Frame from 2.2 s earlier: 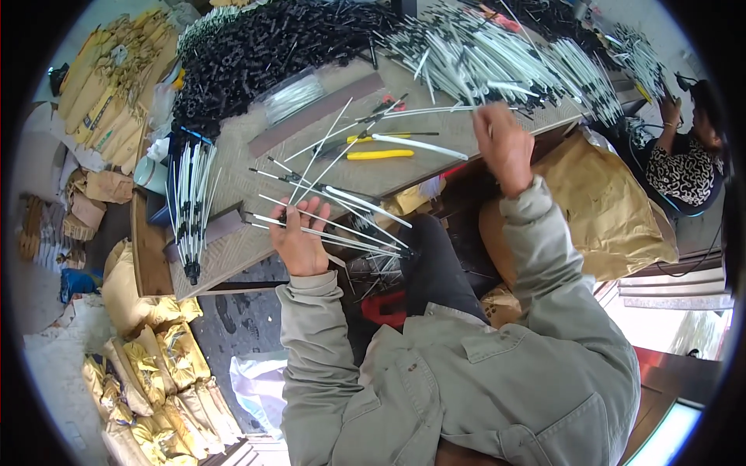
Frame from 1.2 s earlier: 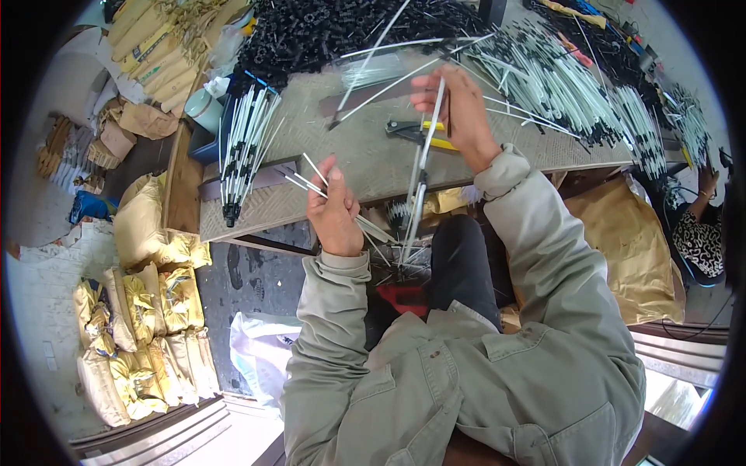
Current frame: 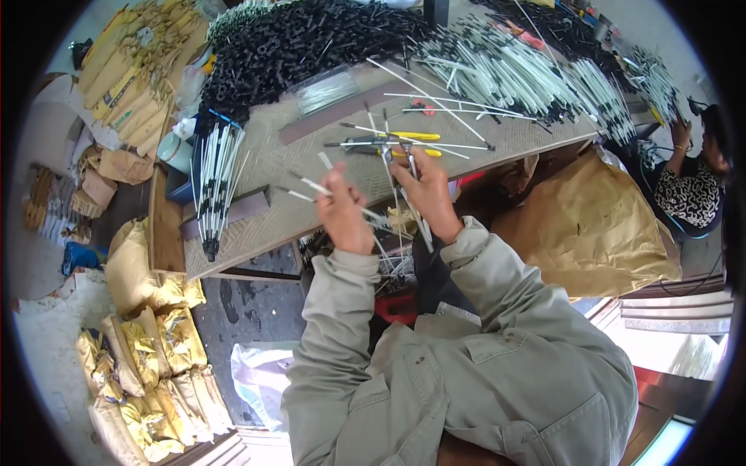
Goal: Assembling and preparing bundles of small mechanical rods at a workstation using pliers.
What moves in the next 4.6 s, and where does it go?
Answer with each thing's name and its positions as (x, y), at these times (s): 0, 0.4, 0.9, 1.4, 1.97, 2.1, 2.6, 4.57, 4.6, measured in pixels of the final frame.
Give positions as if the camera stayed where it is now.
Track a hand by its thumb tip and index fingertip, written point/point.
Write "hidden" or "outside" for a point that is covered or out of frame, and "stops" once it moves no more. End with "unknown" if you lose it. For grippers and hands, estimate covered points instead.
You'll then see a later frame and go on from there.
bundle of white rods with black joints: (347, 207) (346, 208) (342, 215) (378, 220) (330, 229) (337, 242) (318, 235) (397, 248) (388, 242)
hinged white rod with black joints: (402, 151) (374, 175) (573, 153) hidden hidden hidden hidden hidden hidden
hinged white rod with black joints: (466, 107) (466, 107) (466, 107) (466, 107) (440, 98) (444, 93) (363, 171) (586, 167) (579, 173)
left hand: (330, 173)/(342, 166) (353, 187)/(351, 180) (309, 183)/(321, 169) (375, 196)/(374, 183) (306, 206)/(303, 192) (299, 215)/(309, 201) (284, 218)/(293, 193) (389, 221)/(405, 209) (368, 216)/(384, 201)
right hand: (395, 168)/(398, 154) (377, 195)/(387, 188) (563, 149)/(563, 160) (393, 236)/(390, 218) (440, 72)/(446, 70) (452, 73)/(454, 72) (394, 202)/(409, 205) (627, 144)/(629, 134) (603, 171)/(607, 161)

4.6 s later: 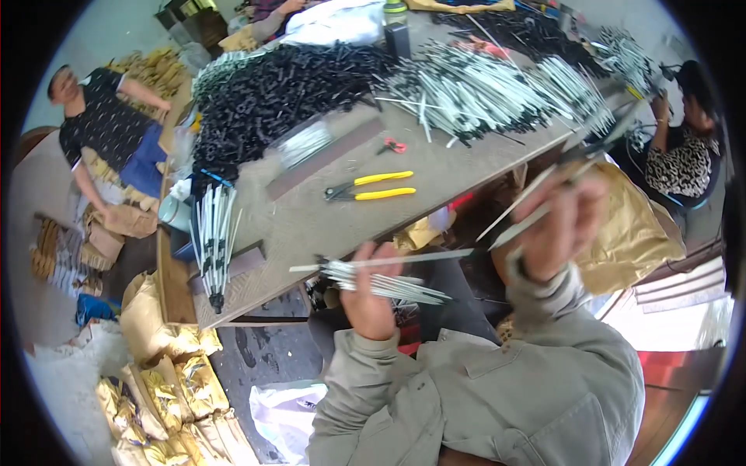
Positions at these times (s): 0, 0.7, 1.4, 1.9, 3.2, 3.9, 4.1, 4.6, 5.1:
bundle of white rods with black joints: (379, 283) (364, 297) (391, 299) (406, 300) (368, 296) (364, 298) (370, 304) (366, 307) (363, 308)
hinged white rod with black joints: hidden hidden hidden hidden (368, 164) (349, 118) (313, 119) (321, 169) (341, 194)
left hand: (357, 262)/(372, 245) (324, 276)/(329, 259) (357, 275)/(373, 268) (380, 272)/(397, 269) (360, 279)/(372, 269) (356, 282)/(369, 274) (358, 287)/(371, 279) (353, 289)/(367, 282) (346, 290)/(360, 282)
right hand: (566, 189)/(568, 178) (536, 153)/(539, 154) (530, 155)/(527, 149) (488, 128)/(478, 123) (374, 114)/(364, 116) (358, 74)/(346, 72) (352, 88)/(340, 87) (338, 122)/(312, 114) (377, 181)/(377, 170)

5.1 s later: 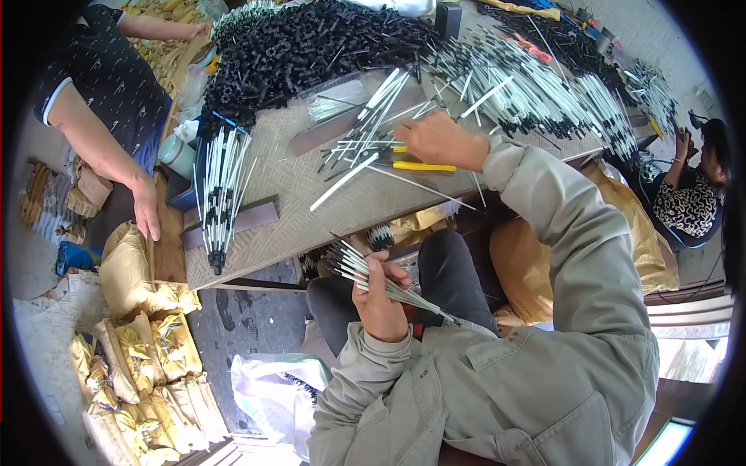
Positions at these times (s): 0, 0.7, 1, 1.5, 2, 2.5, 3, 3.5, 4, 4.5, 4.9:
bundle of white rods with black joints: (385, 283) (392, 296) (350, 279) (322, 278) (347, 305) (335, 280) (343, 270) (325, 268) (343, 267) (323, 274) (319, 301)
hinged white rod with black joints: (367, 157) (369, 15) (382, 105) (335, 232) hidden hidden hidden hidden hidden hidden hidden
hinged white rod with black joints: (476, 181) (476, 181) (476, 181) (476, 181) (470, 166) (458, 184) (447, 180) (399, 212) (398, 266) (395, 266) hidden
left hand: (369, 262)/(384, 255) (369, 270)/(384, 262) (325, 255)/(338, 239) (309, 262)/(298, 245) (336, 292)/(330, 271) (321, 264)/(324, 251) (349, 252)/(354, 243) (321, 243)/(329, 235) (311, 246)/(317, 235) (309, 254)/(310, 251) (317, 328)/(310, 303)
right hand: (408, 150)/(410, 139) (414, 15)/(414, 11) (431, 146)/(426, 142) (387, 283)/(383, 272) (462, 210)/(455, 214) (456, 265)/(448, 262) (463, 265)/(453, 267) (455, 279)/(447, 276) (438, 300)/(436, 293) (447, 306)/(442, 301) (391, 121)/(371, 83)

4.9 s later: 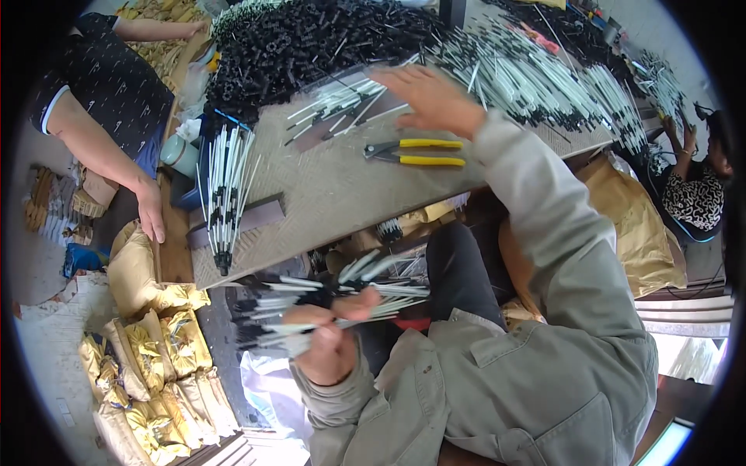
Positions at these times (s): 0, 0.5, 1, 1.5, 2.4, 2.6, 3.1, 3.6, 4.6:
bundle of white rods with black joints: (326, 303) (338, 300) (366, 296) (388, 293) (413, 243) (414, 248) (361, 276) (391, 372) (389, 281)
hinged white rod with black joints: (344, 103) (350, 109) (389, 45) (564, 44) hidden hidden hidden hidden hidden
left hand: (325, 331)/(317, 305) (349, 310)/(347, 290) (376, 301)/(369, 279) (397, 295)/(390, 270) (435, 264)/(438, 252) (437, 264)/(437, 251) (429, 292)/(416, 241) (423, 418)/(452, 395) (410, 339)/(428, 323)
right hand: (398, 115)/(376, 76) (375, 105)/(364, 92) (397, 48)/(393, 35) (566, 45)/(576, 41) (421, 258)/(422, 239) (425, 260)/(421, 233) (438, 284)/(392, 309) (461, 329)/(382, 296) (424, 211)/(354, 214)

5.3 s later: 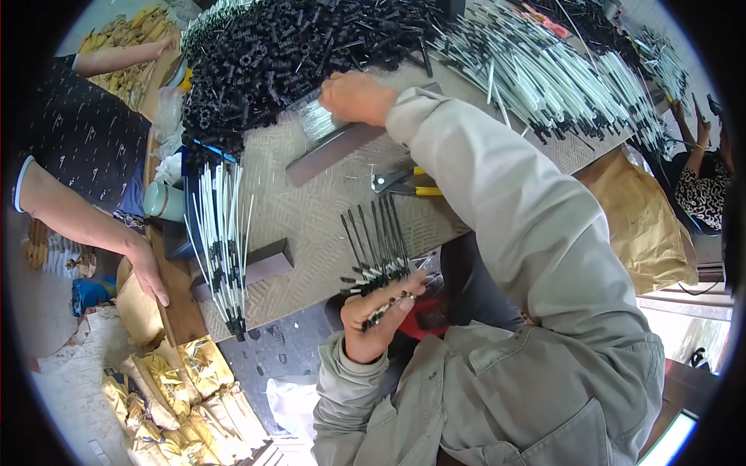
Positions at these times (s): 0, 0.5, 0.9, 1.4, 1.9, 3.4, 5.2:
thin metal wire: hidden hidden hidden (421, 283) (416, 282) hidden (396, 288)
left hand: (407, 301)/(412, 281) (402, 293)/(406, 274) (398, 281)/(401, 254) (391, 289)/(397, 261) (388, 288)/(381, 269) (395, 290)/(386, 272) (392, 292)/(398, 274)
right hand: (339, 108)/(337, 104) (337, 91)/(330, 86) (440, 189)/(426, 177) (448, 260)/(428, 255) (445, 266)/(417, 267) (445, 280)/(417, 272) (435, 282)/(414, 273)

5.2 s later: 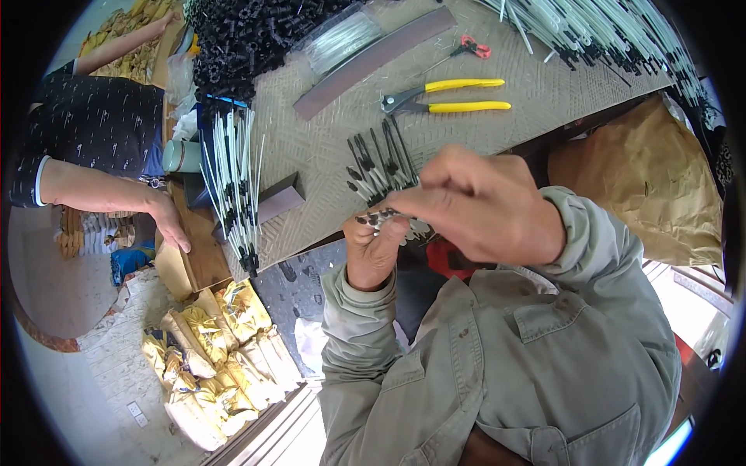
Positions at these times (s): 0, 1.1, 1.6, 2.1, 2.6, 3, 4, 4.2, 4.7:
bundle of white rods with black joints: (382, 192) (380, 196) (379, 192) (378, 193) (371, 194) (391, 204) (390, 190) (394, 194) (406, 231)
thin metal wire: (390, 213) (378, 222) (372, 216) (368, 222) (382, 232) (388, 237) (411, 200) (432, 217) (451, 299)
left hand: (396, 220)/(406, 202) (369, 237)/(379, 189) (373, 245)/(393, 196) (376, 256)/(388, 187) (421, 219)/(413, 201) (428, 232)/(430, 211) (424, 220)/(426, 198) (429, 228)/(431, 202) (440, 253)/(446, 230)
right hand: (438, 208)/(407, 196) (420, 207)/(395, 202) (435, 211)/(388, 198) (426, 209)/(387, 201) (406, 198)/(368, 189) (398, 186)/(360, 184) (320, 49)/(320, 47) (335, 41)/(339, 36) (337, 30)/(337, 25)

